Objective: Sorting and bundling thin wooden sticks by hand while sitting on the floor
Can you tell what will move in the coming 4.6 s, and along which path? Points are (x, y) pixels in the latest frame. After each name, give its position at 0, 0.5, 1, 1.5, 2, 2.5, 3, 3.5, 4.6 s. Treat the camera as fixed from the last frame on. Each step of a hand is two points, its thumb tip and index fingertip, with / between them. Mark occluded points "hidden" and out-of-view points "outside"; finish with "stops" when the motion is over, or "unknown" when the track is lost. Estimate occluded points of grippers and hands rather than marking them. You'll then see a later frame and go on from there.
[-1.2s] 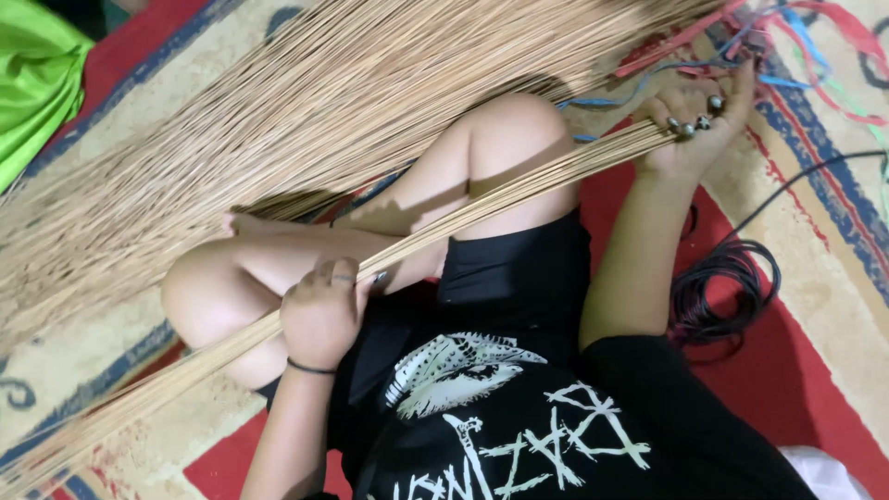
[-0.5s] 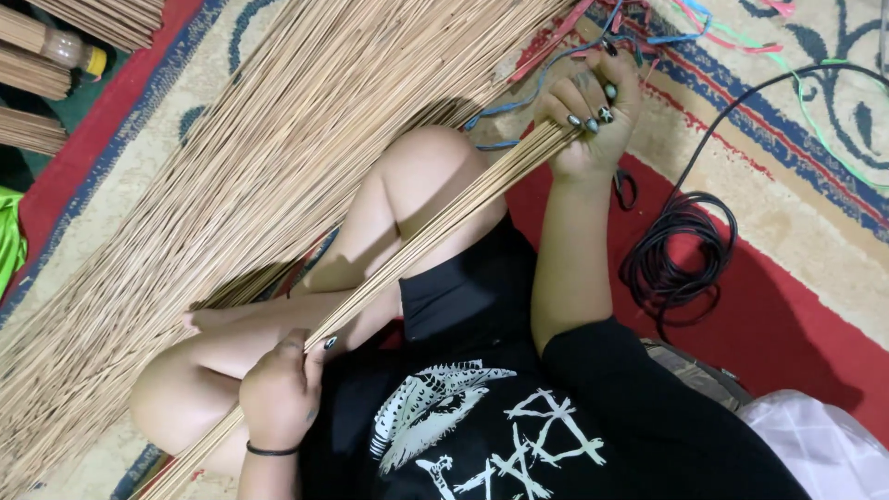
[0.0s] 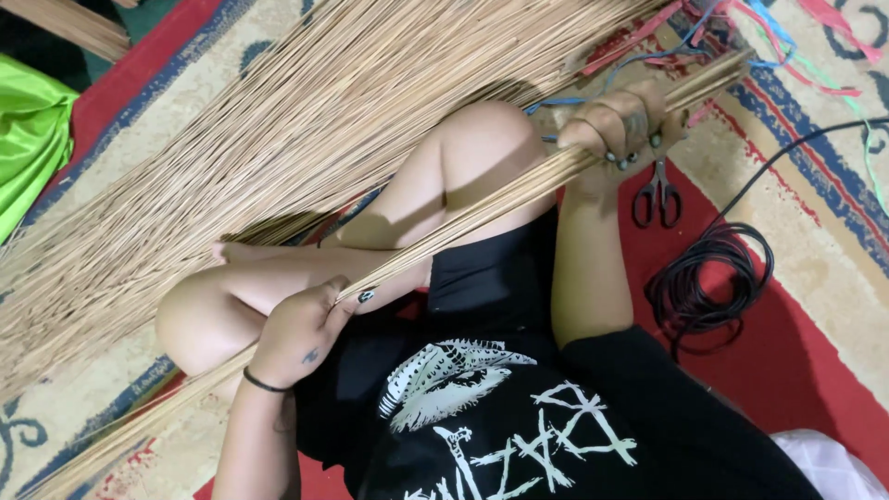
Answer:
small bundle of thin wooden sticks: (372, 275) (393, 257) (372, 283) (326, 315) (302, 303) (349, 287) (354, 289) (339, 302) (279, 354)
left hand: (355, 298)/(350, 295) (364, 282)/(351, 289) (375, 302)/(349, 296) (343, 313)/(319, 328) (285, 333)/(237, 337) (353, 296)/(333, 288) (343, 291)/(330, 287) (330, 293)/(334, 293) (340, 306)/(326, 284)
right hand: (678, 117)/(658, 134) (583, 90)/(573, 131) (485, 148)/(498, 200) (540, 141)/(542, 199) (610, 69)/(605, 116) (618, 71)/(614, 98) (686, 46)/(642, 48) (667, 23)/outside (389, 103)/(384, 97)

